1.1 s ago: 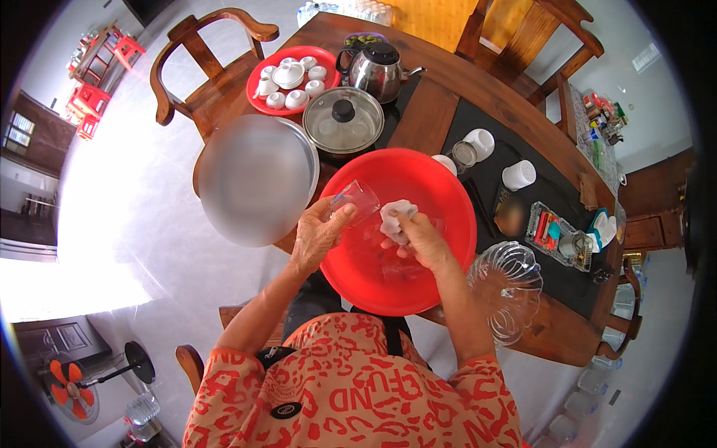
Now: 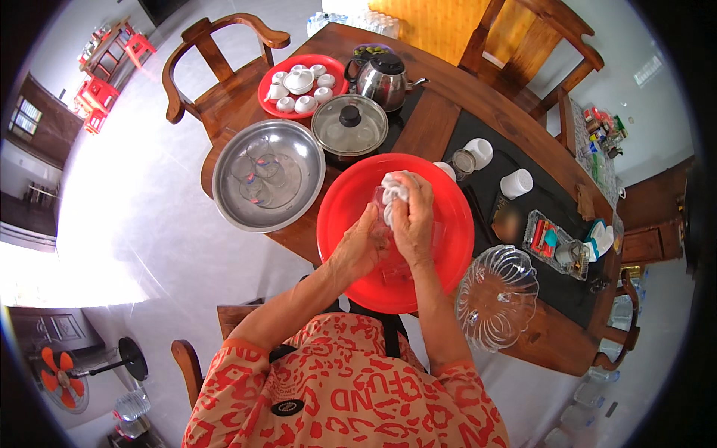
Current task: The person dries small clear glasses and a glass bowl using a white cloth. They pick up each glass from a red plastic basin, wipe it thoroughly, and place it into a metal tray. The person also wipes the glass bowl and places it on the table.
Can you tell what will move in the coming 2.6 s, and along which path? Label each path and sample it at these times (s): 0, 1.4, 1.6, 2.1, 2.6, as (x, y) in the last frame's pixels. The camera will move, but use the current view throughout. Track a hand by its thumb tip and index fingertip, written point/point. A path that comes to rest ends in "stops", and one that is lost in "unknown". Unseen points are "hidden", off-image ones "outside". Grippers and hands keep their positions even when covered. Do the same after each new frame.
small clear glass: (383, 213) (389, 234) (387, 232) (377, 194) (380, 211)
white cloth: (393, 196) (401, 214) (407, 210) (384, 217) (381, 251)
left hand: (368, 203)/(392, 207) (390, 260)/(388, 221) (388, 253)/(388, 219) (374, 201)/(373, 193) (380, 225)/(376, 199)
right hand: (397, 204)/(396, 177) (405, 209)/(391, 208) (409, 203)/(397, 201) (386, 224)/(385, 207) (390, 223)/(399, 194)

